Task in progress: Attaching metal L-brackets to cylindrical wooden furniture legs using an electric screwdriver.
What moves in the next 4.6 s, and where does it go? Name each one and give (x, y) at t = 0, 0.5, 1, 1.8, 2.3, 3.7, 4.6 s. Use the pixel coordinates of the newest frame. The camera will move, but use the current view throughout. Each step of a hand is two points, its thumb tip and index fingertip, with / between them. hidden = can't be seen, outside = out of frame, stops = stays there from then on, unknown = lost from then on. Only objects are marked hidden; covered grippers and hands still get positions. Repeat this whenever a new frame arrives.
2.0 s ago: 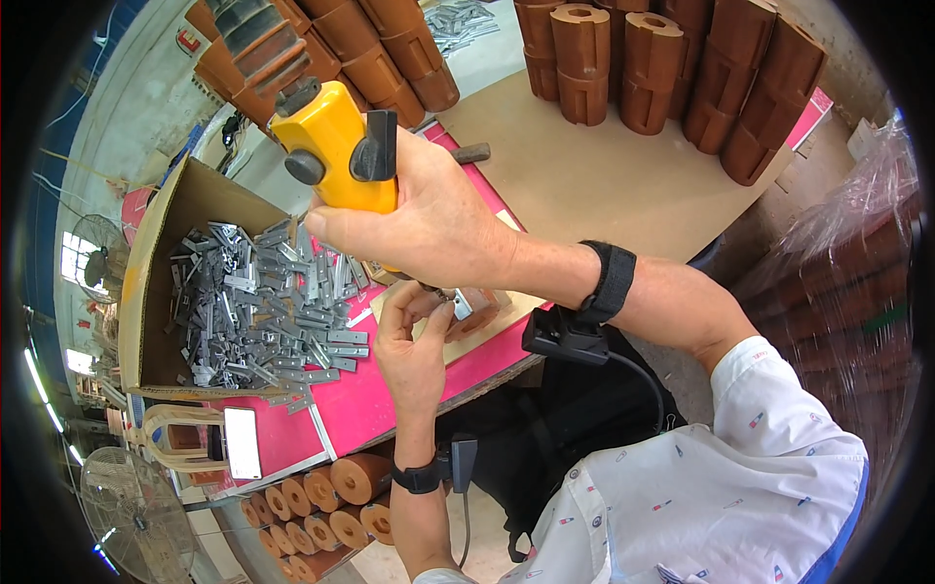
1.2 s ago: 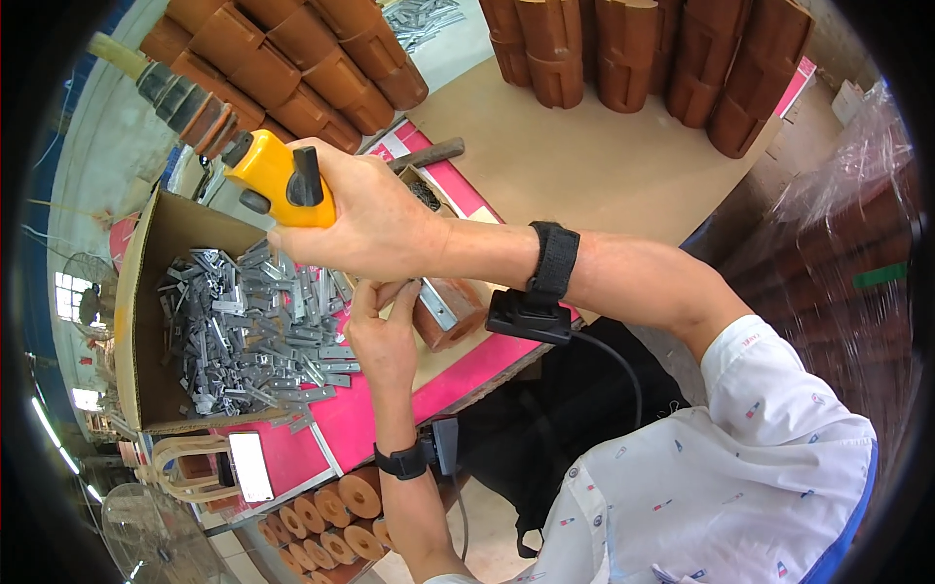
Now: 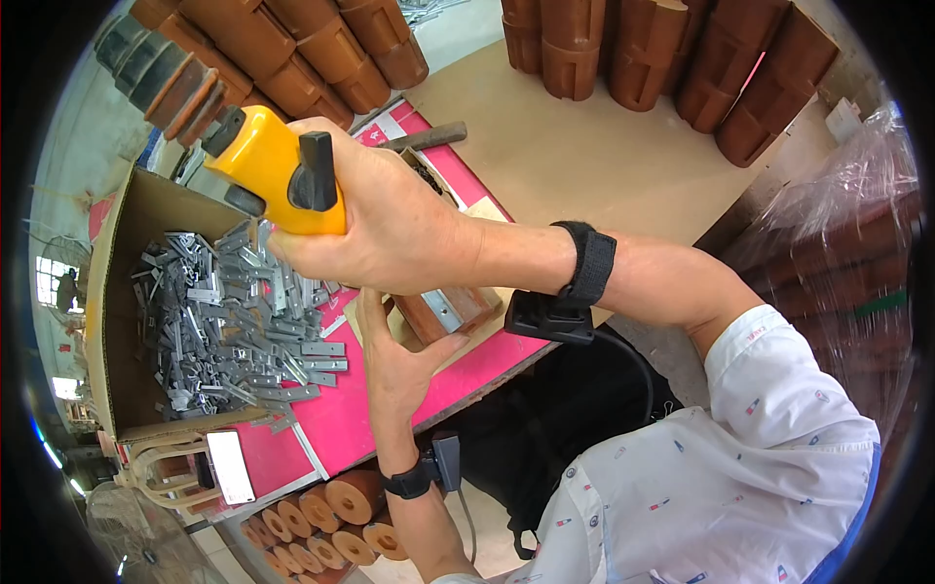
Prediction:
yellow power screwdriver: (292, 182) (315, 180) (312, 186) (317, 177) (286, 169) (315, 197) (329, 195)
left hand: (466, 336)/(386, 270) (464, 336)/(380, 264) (368, 224)/(352, 204) (340, 230)/(334, 218) (419, 321)/(399, 292) (427, 309)/(416, 288) (465, 333)/(402, 273)
right hand: (280, 251)/(280, 157) (298, 250)/(297, 161) (300, 250)/(290, 158) (302, 243)/(297, 151) (262, 272)/(276, 176) (293, 273)/(293, 190) (314, 282)/(315, 179)

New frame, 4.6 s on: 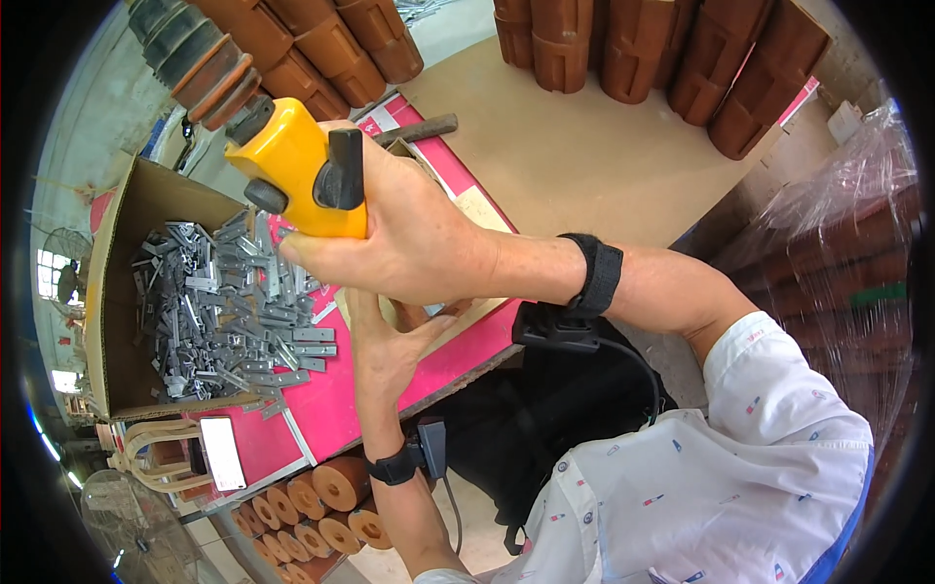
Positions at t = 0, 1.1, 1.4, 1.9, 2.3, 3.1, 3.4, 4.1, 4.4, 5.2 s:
yellow power screwdriver: (313, 180) (434, 134) (424, 142) (432, 152) (453, 148) (449, 150) (444, 147) (418, 144) (399, 151) (394, 149)
brown cylindrical wooden leg: (425, 304) (442, 268) (425, 279) stops
metal L-bracket: hidden hidden hidden hidden hidden (302, 333) (385, 331) (371, 313) (420, 296) (420, 283)
left hand: (451, 321)/(391, 262) (447, 309)/(421, 246) (439, 330)/(376, 253) (435, 326)/(370, 258) (347, 326)/(312, 318) (285, 316)/(273, 303) (377, 308)/(369, 294) (398, 336)/(357, 297) (446, 319)/(415, 267) (444, 313)/(397, 249)
right hand: (296, 260)/(300, 165) (405, 198)/(399, 120) (393, 207)/(387, 135) (404, 206)/(395, 153) (415, 197)/(409, 157) (413, 188)/(403, 156) (407, 198)/(399, 156) (388, 204)/(386, 156) (370, 216)/(367, 162) (365, 224)/(360, 153)

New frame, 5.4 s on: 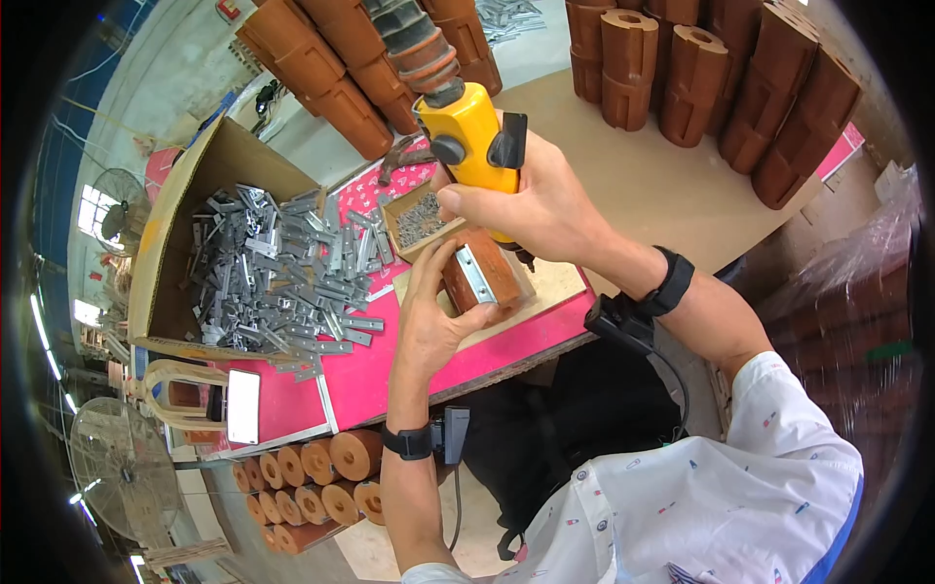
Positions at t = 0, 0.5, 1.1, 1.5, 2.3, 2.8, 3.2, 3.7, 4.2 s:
yellow power screwdriver: (473, 149) (470, 139) (501, 135) (499, 133) (439, 133) (383, 141) (379, 141) stops
left hand: (493, 307)/(454, 242) (423, 234)/(417, 220) (451, 215)/(451, 211) (425, 199)/(425, 194) (445, 301)/(442, 285) (466, 293)/(446, 264) (468, 294)/(451, 265) (463, 283)/(450, 260) (455, 265)/(448, 245)
right hand: (444, 205)/(446, 153) (442, 189)/(443, 148) (465, 168)/(455, 112) (463, 162)/(458, 142) (393, 181)/(401, 147) (346, 199)/(358, 152) (346, 209)/(361, 160) (343, 201)/(364, 146) (351, 188)/(365, 127)

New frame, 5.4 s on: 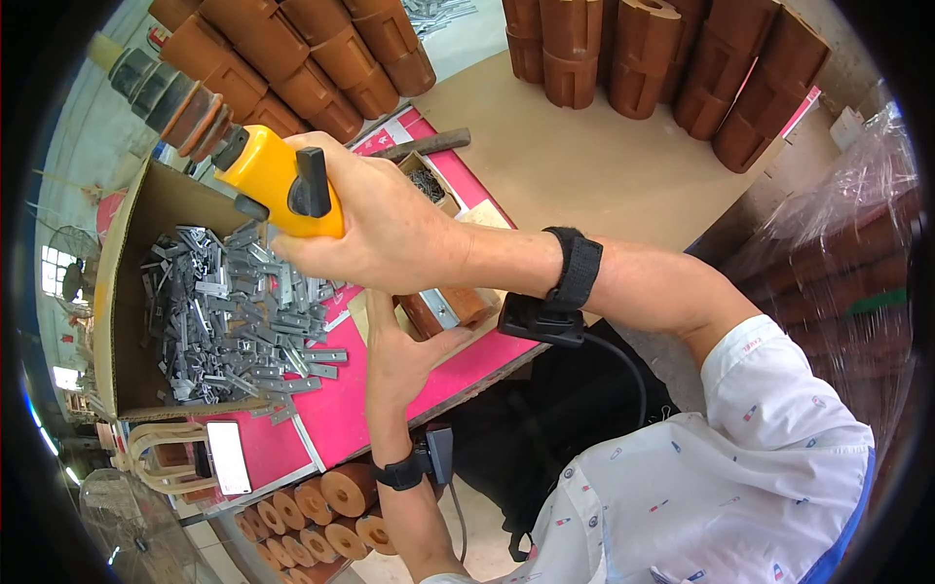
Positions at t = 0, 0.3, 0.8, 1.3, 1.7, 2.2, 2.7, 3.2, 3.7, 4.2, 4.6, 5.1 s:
yellow power screwdriver: (289, 190) (287, 192) (308, 190) (335, 177) (349, 173) (355, 176) (349, 170) (347, 168) (299, 181) (288, 180) stops
left hand: (466, 331)/(407, 266) (467, 331)/(402, 265) (466, 328)/(403, 265) (386, 213)/(377, 206) (393, 204)/(391, 208) (353, 261)/(352, 269) (391, 319)/(386, 321) (421, 320)/(409, 303) stops
right hand: (280, 252)/(277, 159) (288, 259)/(281, 171) (299, 259)/(294, 174) (311, 250)/(306, 170) (320, 232)/(320, 194) (320, 223)/(320, 191) (318, 212)/(320, 180) (294, 224)/(302, 196) (259, 274)/(266, 194) (271, 280)/(282, 204) (264, 276)/(274, 194) (271, 282)/(286, 196)

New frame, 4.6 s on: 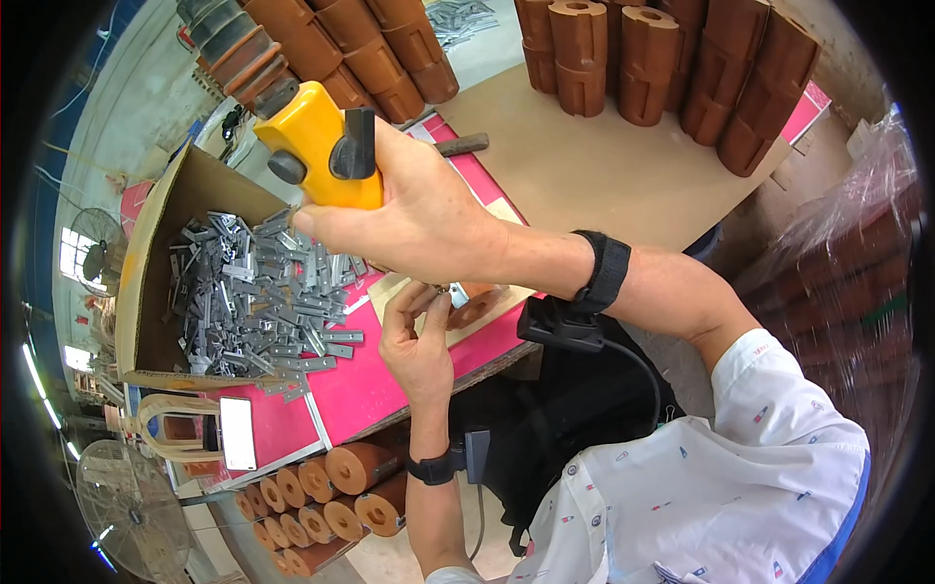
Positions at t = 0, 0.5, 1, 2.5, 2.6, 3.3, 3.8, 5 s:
yellow power screwdriver: (327, 156) (329, 157) (327, 155) (358, 161) (349, 169) (344, 176) (334, 185) (332, 189)
right hand: (302, 228)/(315, 167) (307, 232)/(324, 170) (310, 231)/(326, 170) (325, 230)/(337, 189) (319, 240)/(332, 190) (327, 239)/(341, 178) (324, 249)/(332, 182) (320, 254)/(324, 177)

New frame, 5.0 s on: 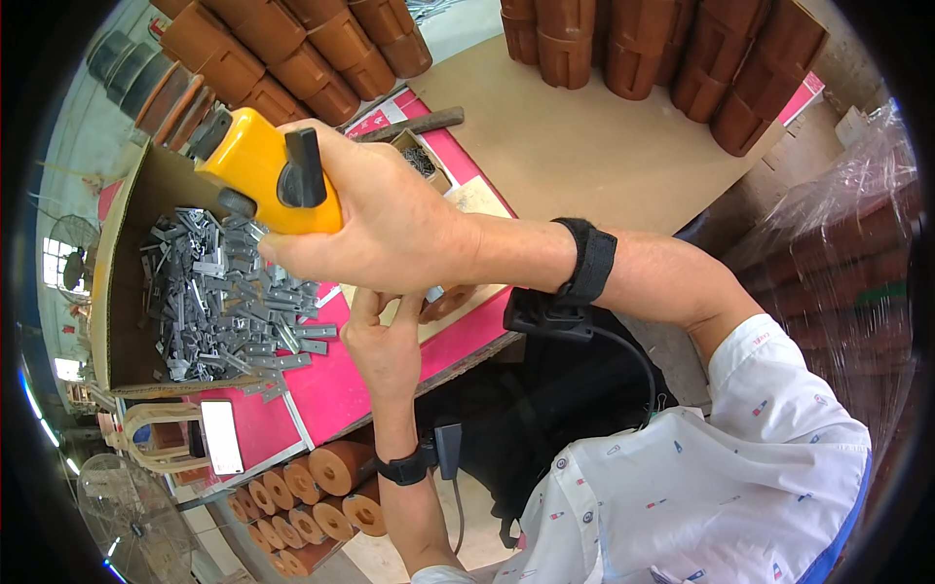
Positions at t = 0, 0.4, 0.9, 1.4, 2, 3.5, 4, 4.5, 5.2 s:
yellow power screwdriver: (280, 181) (280, 190) (278, 196) (286, 188) (270, 134) (273, 165) (271, 173) (281, 173) (333, 148)
brown cylindrical wooden leg: (440, 296) (425, 301) (416, 310) (418, 304) (434, 286) (436, 276) stops
left hand: (418, 283)/(401, 265) (458, 313)/(409, 263) (460, 304)/(422, 265) (452, 304)/(402, 261) (460, 312)/(393, 250) (471, 297)/(405, 239) (475, 293)/(409, 244) (464, 296)/(408, 240) (460, 319)/(388, 243)
right hand: (271, 258)/(272, 168) (277, 265)/(271, 162) (279, 270)/(269, 163) (282, 265)/(276, 168) (258, 222)/(269, 133) (273, 240)/(280, 172) (278, 246)/(282, 171) (279, 249)/(282, 187) (306, 231)/(310, 160)

